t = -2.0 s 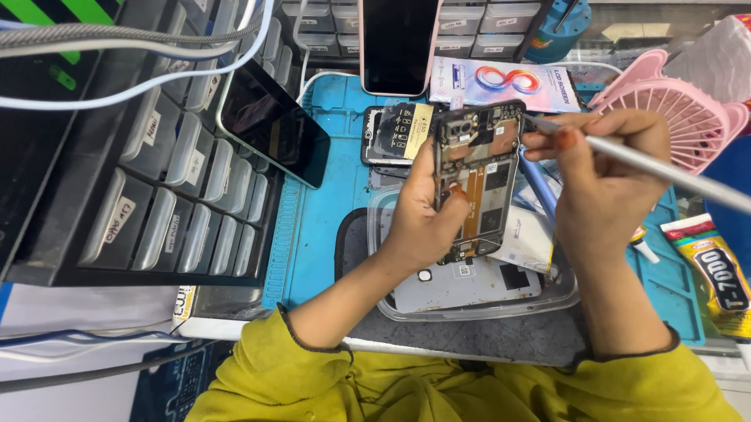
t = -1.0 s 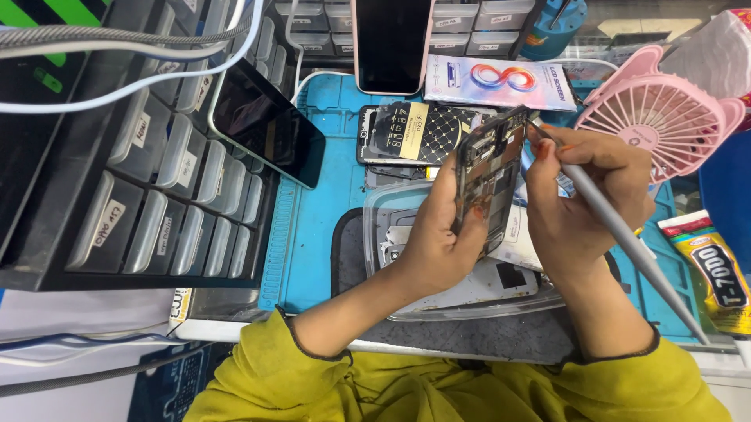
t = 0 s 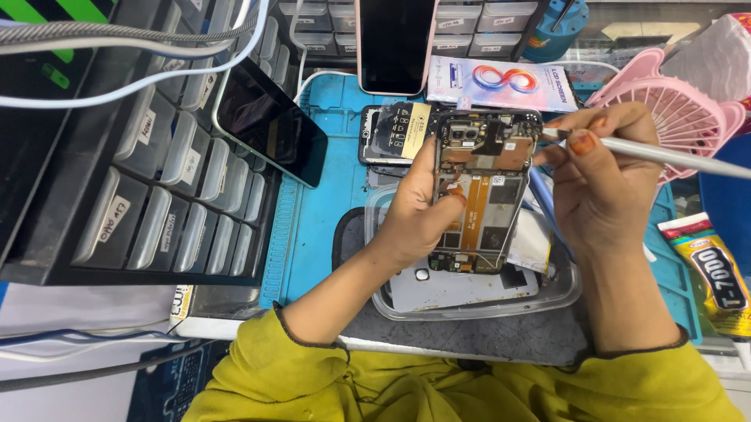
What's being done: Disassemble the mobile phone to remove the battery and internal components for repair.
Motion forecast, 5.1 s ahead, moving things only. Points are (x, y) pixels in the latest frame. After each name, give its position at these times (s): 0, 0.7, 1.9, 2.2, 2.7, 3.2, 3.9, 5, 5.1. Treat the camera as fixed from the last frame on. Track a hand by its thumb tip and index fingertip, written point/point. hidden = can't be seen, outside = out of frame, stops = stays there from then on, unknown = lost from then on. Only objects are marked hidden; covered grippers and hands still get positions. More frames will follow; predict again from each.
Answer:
silver craft knife: (657, 154) (612, 197) (611, 216) (602, 231) (584, 237) (580, 222) (572, 216) (609, 189) (610, 189)
phone motherboard with copper shielding: (488, 141) (489, 174) (489, 179) (482, 185) (473, 189) (473, 197) (491, 261) stops
left hand: (461, 194)/(443, 129) (463, 190)/(469, 130) (467, 211)/(472, 133) (442, 185)/(451, 130) (444, 172)/(472, 135) (448, 189)/(472, 142) (457, 193)/(476, 144) (455, 160)/(469, 133) (455, 161)/(474, 137)
right hand: (573, 136)/(596, 131) (523, 182)/(551, 149) (539, 180)/(547, 173) (535, 197)/(528, 197) (524, 224)/(508, 215) (517, 191)/(486, 192) (483, 188)/(497, 185) (538, 161)/(539, 156) (542, 160)/(543, 155)

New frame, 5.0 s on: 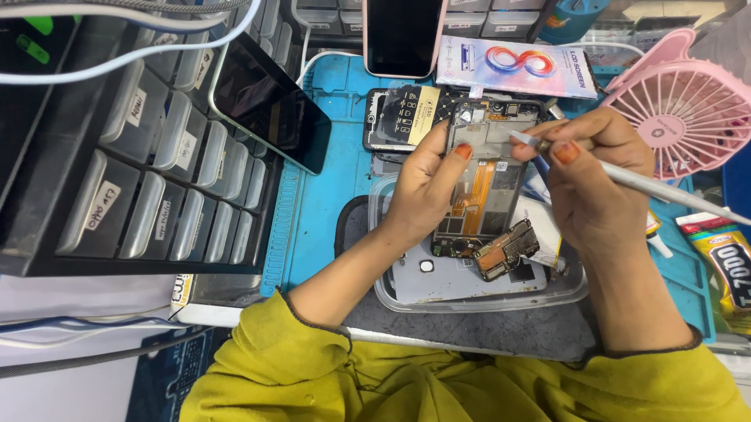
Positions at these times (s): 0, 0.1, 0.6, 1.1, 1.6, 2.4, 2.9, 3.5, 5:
opened phone chassis: (486, 178) (487, 178) (488, 181) (490, 187) (492, 190) (492, 190) (488, 193) (492, 201) (507, 206)
silver craft knife: (634, 179) (636, 179) (635, 187) (598, 228) (598, 233) (598, 239) (595, 256) (565, 272) (566, 289)
left hand: (467, 145)/(483, 117) (468, 147)/(488, 122) (460, 152)/(488, 151) (463, 177)/(500, 147) (469, 178)/(502, 155) (469, 175)/(498, 152) (456, 164)/(448, 188) (457, 187)/(490, 182) (472, 217)/(494, 188)
right hand: (558, 148)/(558, 142) (562, 147)/(563, 141) (555, 155)/(560, 151) (502, 184)/(517, 183) (493, 189)/(506, 187) (502, 190)/(515, 190) (503, 203)/(517, 201) (486, 214)/(509, 223) (503, 241)/(530, 249)

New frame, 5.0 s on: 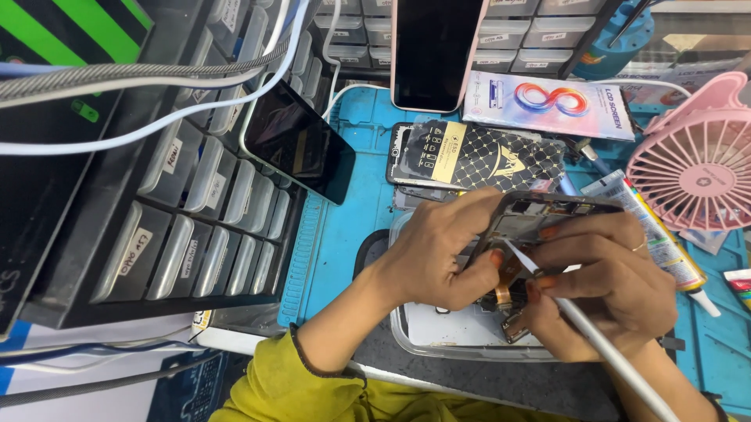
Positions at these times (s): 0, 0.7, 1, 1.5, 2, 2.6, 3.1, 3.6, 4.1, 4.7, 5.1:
silver craft knife: (593, 336) (584, 335) (600, 328) (599, 330) (609, 333) (612, 330) stops
left hand: (493, 253)/(517, 224) (488, 248)/(510, 234) (492, 242)/(498, 243) (497, 238)/(510, 232) (496, 238)/(507, 236) (496, 238)/(512, 232) (494, 241)/(508, 239) (498, 237)/(502, 245) (498, 238)/(520, 229) (496, 236)/(510, 237) (497, 235)/(515, 234)
right hand: (526, 279)/(554, 290) (516, 265)/(534, 284) (525, 268)/(549, 275) (523, 268)/(548, 278) (521, 268)/(558, 281) (527, 262)/(555, 280) (522, 262)/(557, 279) (519, 258)/(554, 276) stops

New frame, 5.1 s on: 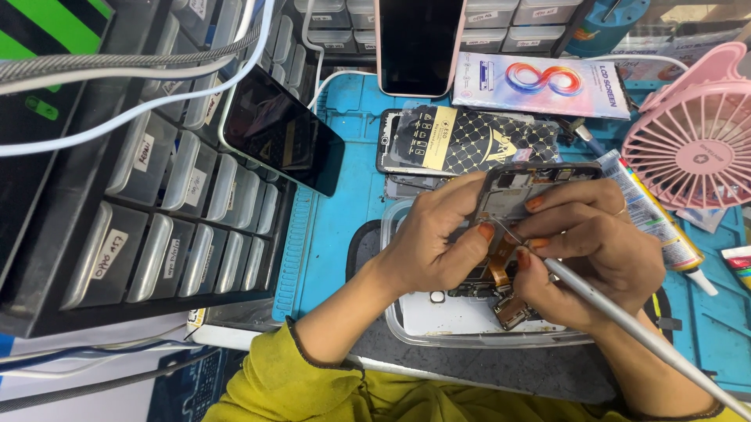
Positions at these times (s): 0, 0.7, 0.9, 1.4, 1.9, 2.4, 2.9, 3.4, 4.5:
opened phone chassis: (519, 225) (519, 226) (518, 227) (529, 227) (540, 222) (543, 219) (539, 217) (534, 215) (495, 198)
silver craft knife: (613, 312) (611, 313) (610, 317) (631, 299) (619, 277) (606, 262) (583, 256) (590, 247) (586, 260)
left hand: (489, 222)/(508, 220) (492, 222)/(510, 215) (483, 219)/(488, 229) (497, 236)/(524, 217) (507, 232)/(535, 204) (510, 237)/(533, 175) (516, 242)/(530, 177) (518, 225)/(538, 187) (474, 188)/(497, 154)
right hand: (518, 246)/(552, 258) (518, 243)/(553, 260) (515, 246)/(551, 263) (616, 273)/(558, 227) (531, 217)/(631, 177) (522, 217)/(626, 172) (516, 217)/(614, 167) (522, 206)/(605, 157) (633, 204)/(577, 180)

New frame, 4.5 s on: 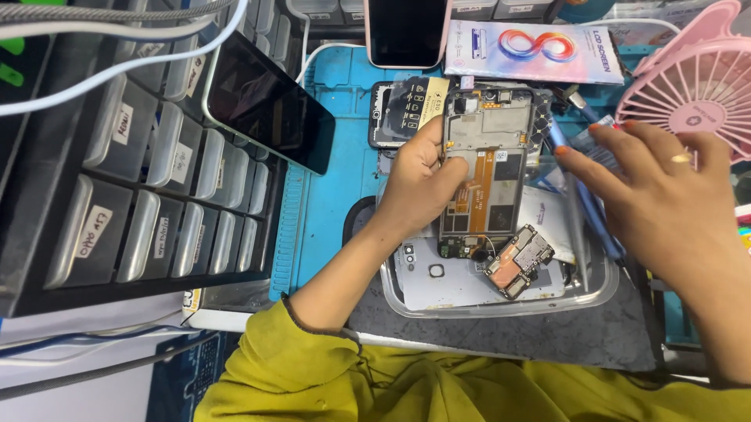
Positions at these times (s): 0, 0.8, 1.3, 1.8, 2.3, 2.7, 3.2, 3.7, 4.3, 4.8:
opened phone chassis: (485, 173) (488, 171) (495, 174) (503, 180) (503, 178) (504, 179) (506, 181) (506, 181) (509, 188) (509, 193)
phone motherboard with copper shielding: (518, 261) (562, 207) (604, 123) (519, 114) (513, 121) (514, 124) (515, 124) (513, 124) (514, 130) (513, 135)
left hand: (463, 164)/(486, 127) (467, 160)/(491, 126) (474, 164)/(498, 123) (481, 171)/(505, 129) (485, 174)/(506, 132) (490, 174)/(506, 136) (490, 171)/(508, 139) (482, 151)/(502, 163) (480, 149)/(464, 182) (476, 153)/(500, 165)
right hand: (624, 175)/(567, 153) (580, 224)/(578, 177) (584, 156)/(593, 137) (550, 109)/(563, 79) (564, 107)/(559, 97) (566, 111)/(561, 101) (558, 103)/(566, 95) (556, 104)/(562, 99) (546, 110)/(565, 107) (537, 113)/(549, 115)

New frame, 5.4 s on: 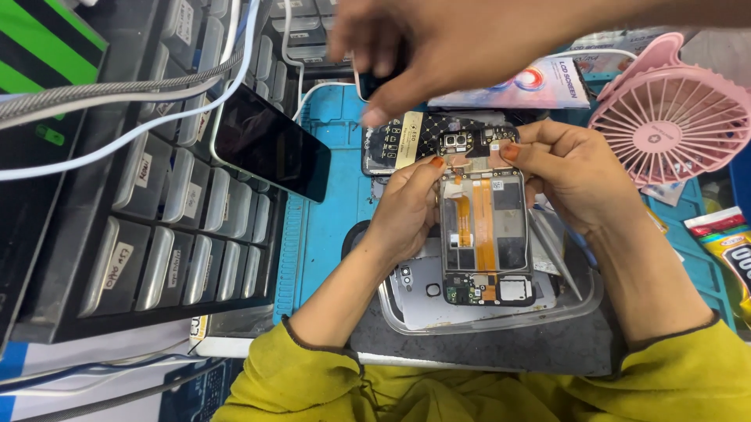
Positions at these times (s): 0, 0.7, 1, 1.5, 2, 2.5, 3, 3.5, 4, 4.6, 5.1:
opened phone chassis: (485, 216) (488, 214) (483, 212) (473, 205) (470, 207) (471, 204) (477, 204) (472, 204) (471, 206) (469, 195) (467, 193)
phone motherboard with copper shielding: (480, 152) (484, 171) (481, 157) (469, 151) (465, 153) (464, 151) (471, 153) (466, 151) (466, 154) (466, 144) (464, 143)
left hand: (443, 162)/(463, 166) (455, 195)/(425, 202) (454, 184)/(474, 178) (448, 170)/(456, 181) (445, 159)/(436, 189) (442, 155)/(452, 169) (447, 195)/(469, 177) (449, 191)/(471, 157) (459, 179)/(473, 156) (442, 173)/(459, 168) (442, 170)/(459, 161)
right hand: (502, 150)/(508, 152) (510, 159)/(514, 142) (507, 156)/(519, 153) (490, 159)/(515, 117) (451, 196)/(464, 170) (452, 205)/(465, 190) (459, 182)/(455, 181) (457, 192)/(453, 184) (474, 178)/(455, 183) (493, 174)/(502, 112) (484, 183)/(490, 121)

